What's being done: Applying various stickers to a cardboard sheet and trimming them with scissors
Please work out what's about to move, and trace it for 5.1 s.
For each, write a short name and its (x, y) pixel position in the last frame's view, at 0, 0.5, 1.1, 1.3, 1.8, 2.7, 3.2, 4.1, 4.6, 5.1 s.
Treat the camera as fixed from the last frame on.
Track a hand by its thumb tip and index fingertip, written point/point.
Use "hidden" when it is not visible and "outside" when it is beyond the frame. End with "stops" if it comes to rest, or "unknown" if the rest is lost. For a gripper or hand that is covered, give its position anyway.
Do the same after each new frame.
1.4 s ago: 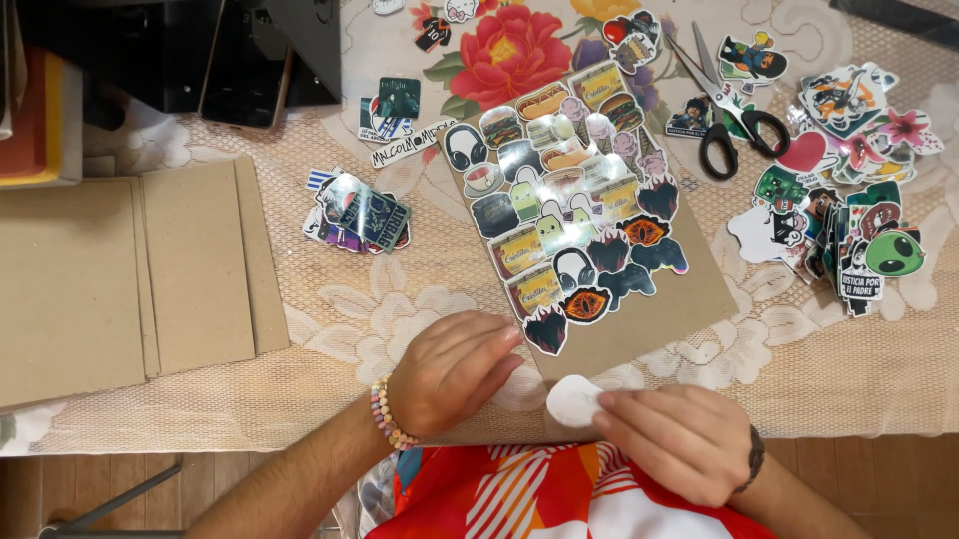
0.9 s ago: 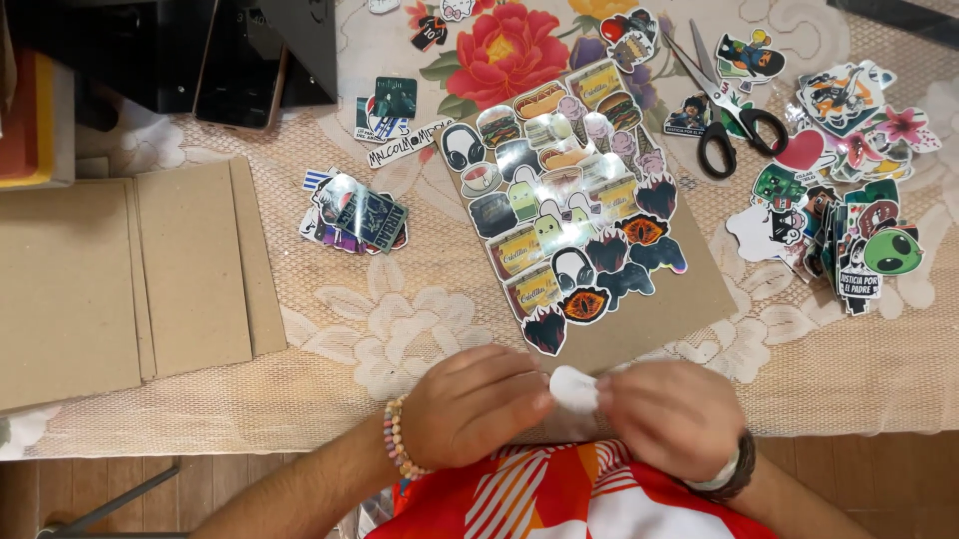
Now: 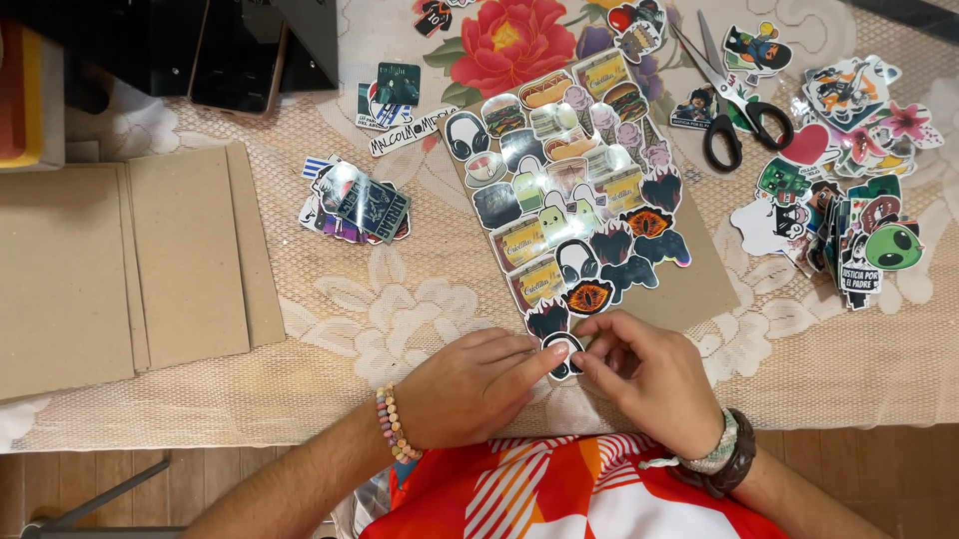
black-handled scissors: (730, 96) (730, 96) (730, 96) (730, 96) (741, 99) (813, 91) (681, 197) (676, 201) (629, 282) (583, 242)
strip of clear tape: hidden hidden hidden hidden hidden hidden (570, 253) (570, 250) (561, 218) (560, 220)
left hand: (531, 387)/(558, 349) (531, 379)/(561, 347) (483, 309)/(484, 259) (466, 222)/(466, 182) (502, 169)/(496, 125) (522, 189)/(530, 167) (605, 254)/(619, 208) (597, 250)/(598, 232) (555, 223)/(563, 212) (549, 229)/(556, 219)
right hand: (578, 358)/(579, 336) (566, 355)/(585, 329) (689, 252)/(707, 234) (764, 124)/(784, 76) (732, 139)/(745, 101) (725, 127)/(770, 95) (605, 249)/(628, 227) (596, 255)/(619, 240) (569, 327)/(593, 279) (553, 298)/(585, 282)

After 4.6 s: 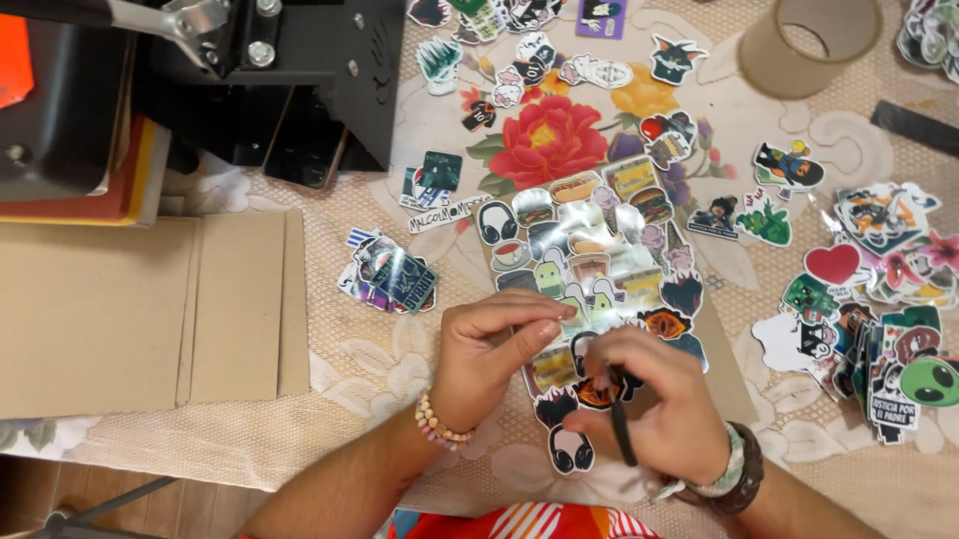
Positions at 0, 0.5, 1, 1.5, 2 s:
black-handled scissors: (617, 401) (582, 348) (585, 334) (723, 250) hidden
left hand: (558, 325)/(566, 317) (554, 326)/(563, 316) (549, 315)/(529, 299) (538, 303)/(533, 280) (476, 259)/(455, 219)
right hand: (563, 428)/(592, 381) (553, 391)/(586, 379) (606, 337)/(605, 330) (718, 284)/(744, 225) (612, 111)/(642, 95)

